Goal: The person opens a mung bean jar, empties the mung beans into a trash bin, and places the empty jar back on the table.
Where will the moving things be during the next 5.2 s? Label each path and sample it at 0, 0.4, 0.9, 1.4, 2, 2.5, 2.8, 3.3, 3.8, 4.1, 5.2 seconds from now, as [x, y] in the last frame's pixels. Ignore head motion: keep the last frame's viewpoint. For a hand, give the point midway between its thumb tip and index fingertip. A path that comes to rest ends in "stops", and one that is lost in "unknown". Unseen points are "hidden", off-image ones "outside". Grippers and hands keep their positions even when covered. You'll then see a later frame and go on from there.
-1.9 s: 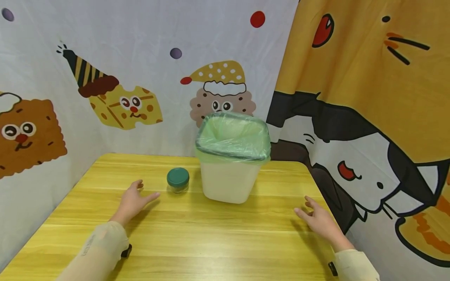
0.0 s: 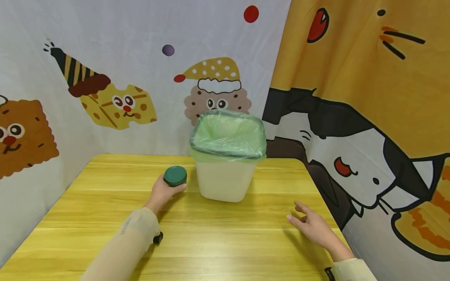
mung bean jar with green lid: [176, 178] [176, 177] [174, 177] [171, 178] [160, 175] [156, 183] [156, 185] [157, 190] [166, 193] [172, 195] [178, 198]
left hand: [179, 181] [179, 179] [179, 177] [176, 178] [165, 173] [161, 182] [161, 185] [164, 190] [172, 194] [177, 196] [184, 199]
right hand: [293, 210] [293, 210] [292, 210] [290, 211] [287, 205] [294, 203] [297, 201] [292, 201] [288, 203] [285, 205] [279, 207]

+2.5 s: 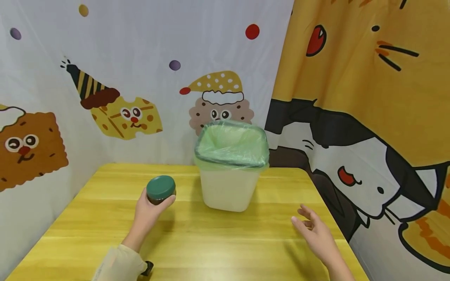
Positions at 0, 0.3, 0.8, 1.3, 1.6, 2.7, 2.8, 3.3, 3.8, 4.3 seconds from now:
mung bean jar with green lid: [161, 190] [161, 192] [162, 197] [171, 201] [176, 202] [182, 205] [183, 206] [186, 208] [189, 211] [191, 214]
left hand: [166, 190] [166, 192] [169, 198] [176, 201] [181, 204] [188, 207] [189, 207] [193, 210] [196, 214] [197, 216]
right hand: [298, 211] [301, 209] [295, 209] [292, 211] [289, 213] [283, 215] [281, 216] [278, 218] [276, 220] [275, 221]

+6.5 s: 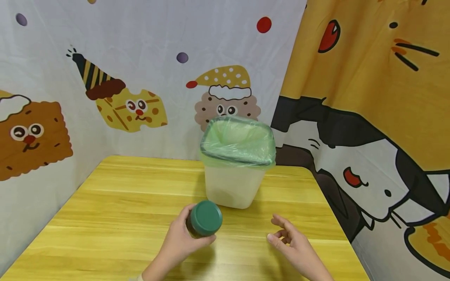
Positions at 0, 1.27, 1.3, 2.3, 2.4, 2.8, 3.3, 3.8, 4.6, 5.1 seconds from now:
mung bean jar with green lid: [204, 219] [209, 222] [210, 222] [215, 225] [217, 224] [220, 221] [222, 221] [221, 220] [224, 224] [224, 226]
left hand: [210, 223] [213, 224] [213, 224] [220, 228] [220, 228] [220, 224] [221, 224] [224, 225] [227, 228] [228, 230]
right hand: [270, 225] [252, 230] [251, 230] [227, 227] [226, 225] [223, 217] [221, 214] [220, 214] [223, 219] [225, 221]

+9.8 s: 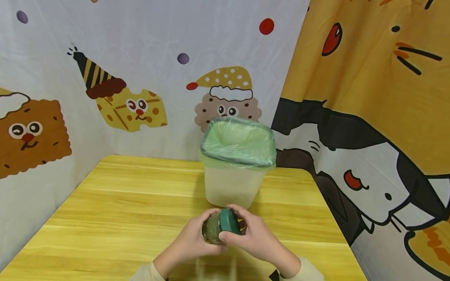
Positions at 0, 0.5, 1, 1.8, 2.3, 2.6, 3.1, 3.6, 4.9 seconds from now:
left hand: [227, 230] [225, 230] [221, 224] stops

